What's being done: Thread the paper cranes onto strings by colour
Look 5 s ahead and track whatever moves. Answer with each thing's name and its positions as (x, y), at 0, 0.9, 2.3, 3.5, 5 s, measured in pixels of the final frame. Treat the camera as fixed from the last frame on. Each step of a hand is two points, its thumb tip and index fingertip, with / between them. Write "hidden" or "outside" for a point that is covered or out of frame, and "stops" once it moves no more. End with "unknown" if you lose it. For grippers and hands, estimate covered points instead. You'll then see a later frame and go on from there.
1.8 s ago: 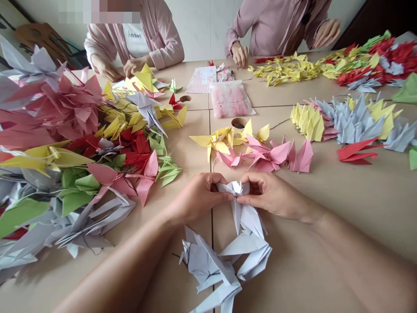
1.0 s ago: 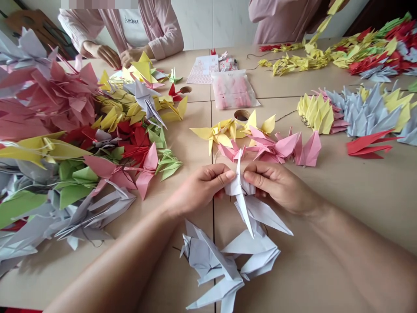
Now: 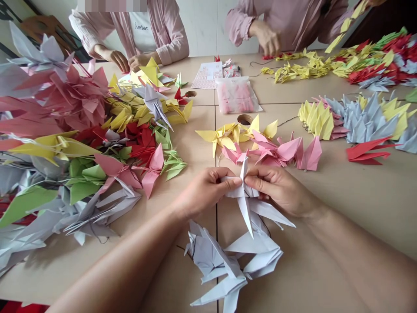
string of white paper cranes: (241, 239) (237, 227) (234, 222) (232, 223) (233, 226)
left hand: (246, 179)/(235, 192) (221, 164)/(211, 169) (234, 174)/(229, 175) (242, 185)/(237, 193) (247, 199)/(241, 195)
right hand: (242, 177)/(248, 189) (255, 172)/(260, 179) (262, 164)/(257, 166) (247, 186)/(239, 180) (245, 190)/(244, 195)

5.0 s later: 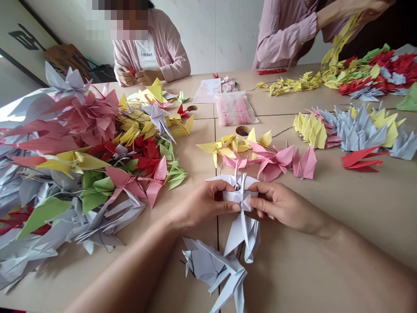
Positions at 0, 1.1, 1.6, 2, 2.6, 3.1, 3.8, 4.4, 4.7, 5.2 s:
string of white paper cranes: (233, 235) (233, 227) (234, 226) (234, 227) (235, 224) (227, 215) stops
left hand: (245, 208)/(240, 204) (223, 185)/(215, 194) (218, 185)/(211, 192) (210, 178)/(208, 180) (243, 238)/(232, 229) (226, 200)/(232, 202) (240, 201)/(232, 207) (240, 194)/(233, 200) (245, 199)/(236, 205) (242, 193)/(233, 204)
right hand: (244, 199)/(243, 204) (252, 188)/(264, 197) (253, 189)/(266, 197) (259, 180)/(262, 186) (258, 231)/(264, 237) (260, 197)/(247, 198) (244, 200)/(246, 209) (245, 193)/(246, 204) (242, 197)/(244, 204) (242, 196)/(247, 206)

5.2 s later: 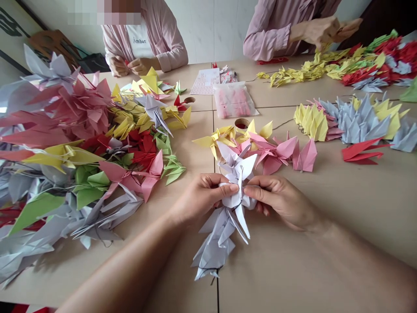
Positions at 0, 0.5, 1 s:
left hand: (241, 187)/(232, 198) (243, 191)/(234, 201) (245, 208)/(237, 199)
right hand: (241, 189)/(246, 200) (241, 188)/(243, 195) (239, 204)/(238, 199)

